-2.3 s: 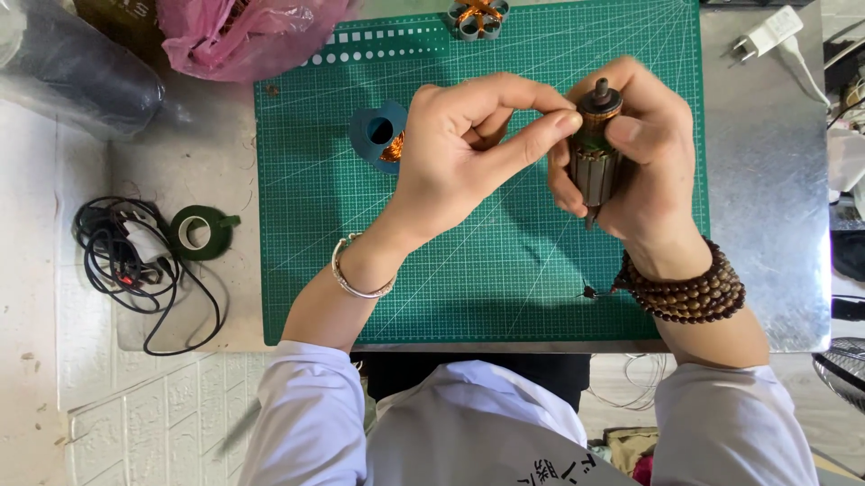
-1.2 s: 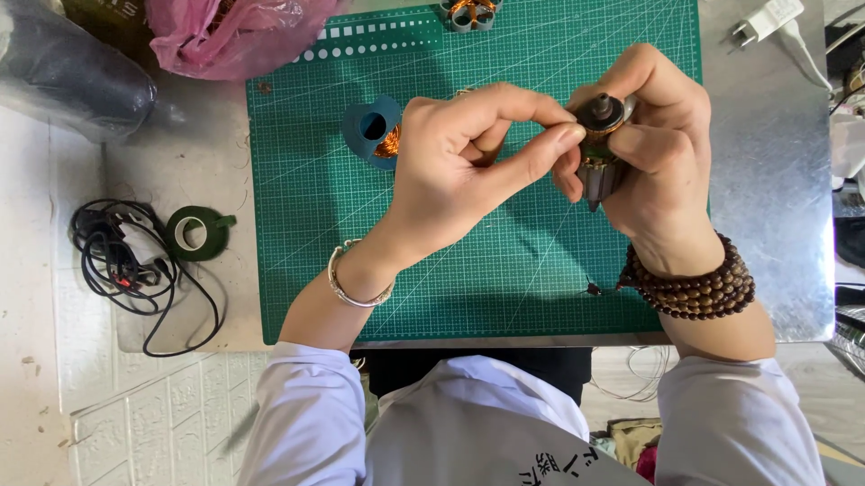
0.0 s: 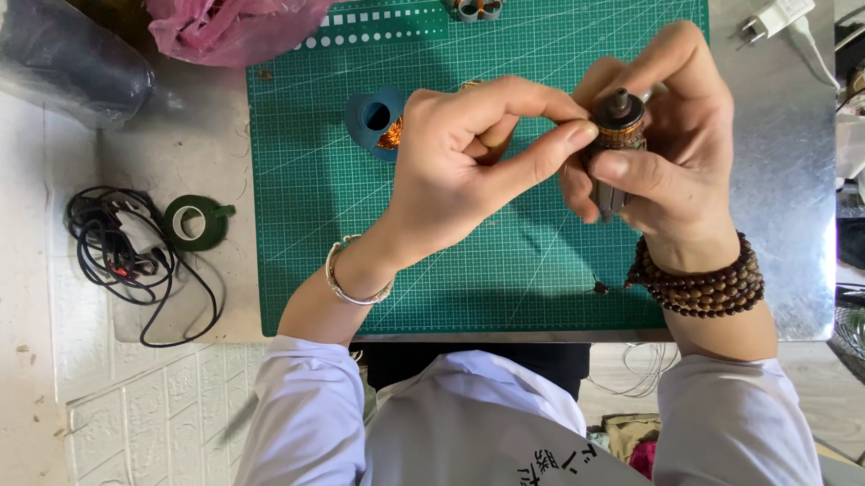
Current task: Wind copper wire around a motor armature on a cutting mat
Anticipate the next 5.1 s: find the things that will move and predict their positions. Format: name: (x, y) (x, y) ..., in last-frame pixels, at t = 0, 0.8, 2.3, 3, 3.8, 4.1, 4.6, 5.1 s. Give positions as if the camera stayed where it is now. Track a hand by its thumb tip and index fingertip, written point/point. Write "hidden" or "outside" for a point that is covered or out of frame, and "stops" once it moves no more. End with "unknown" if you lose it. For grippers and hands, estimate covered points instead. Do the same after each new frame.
motor armature with copper windings: (615, 151) (594, 137) (607, 138) (616, 143) (612, 143) (609, 155) (596, 141) (602, 147)
left hand: (582, 134)/(579, 127) (565, 131)/(556, 129) (562, 127)/(554, 127) (574, 137)/(564, 137) (574, 131)/(565, 131) (570, 131)/(560, 131) (580, 136)/(562, 137) (584, 140)/(566, 142)
right hand: (602, 159)/(625, 106) (602, 136)/(590, 108) (615, 130)/(602, 117) (626, 142)/(596, 133) (619, 147)/(605, 112) (602, 165)/(616, 115) (610, 137)/(593, 131) (604, 141)/(587, 146)

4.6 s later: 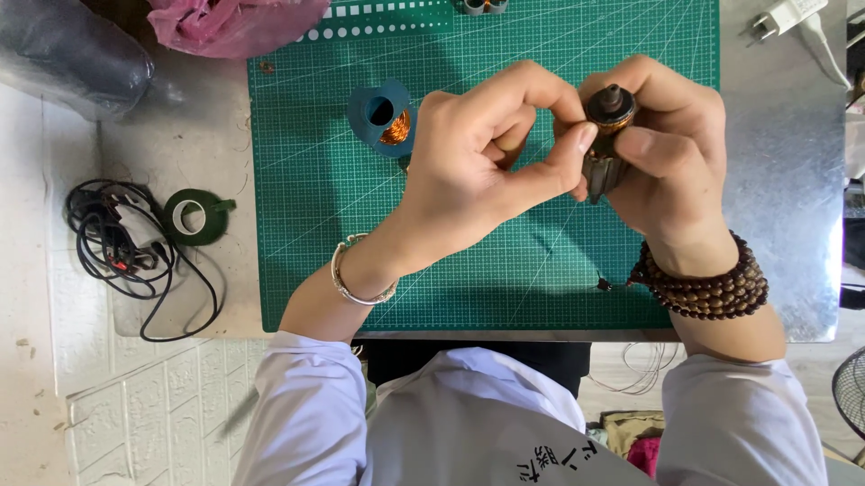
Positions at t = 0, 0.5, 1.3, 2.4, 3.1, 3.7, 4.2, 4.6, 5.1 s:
motor armature with copper windings: (605, 140) (611, 146) (608, 143) (615, 149) (619, 155) stops
left hand: (590, 135)/(571, 136) (593, 139)/(575, 141) (596, 134)/(577, 135) (601, 140)/(585, 136) (607, 146)/(585, 136) (608, 153)/(588, 138) (606, 150)/(584, 140) (610, 150)/(584, 141) (605, 142)/(586, 121)
right hand: (620, 136)/(601, 129) (614, 140)/(595, 145) (613, 126)/(568, 136) (606, 127)/(563, 106) (620, 136)/(568, 116) (625, 149)/(577, 129) (624, 135)/(573, 136) (617, 139)/(572, 142) (650, 131)/(559, 135)

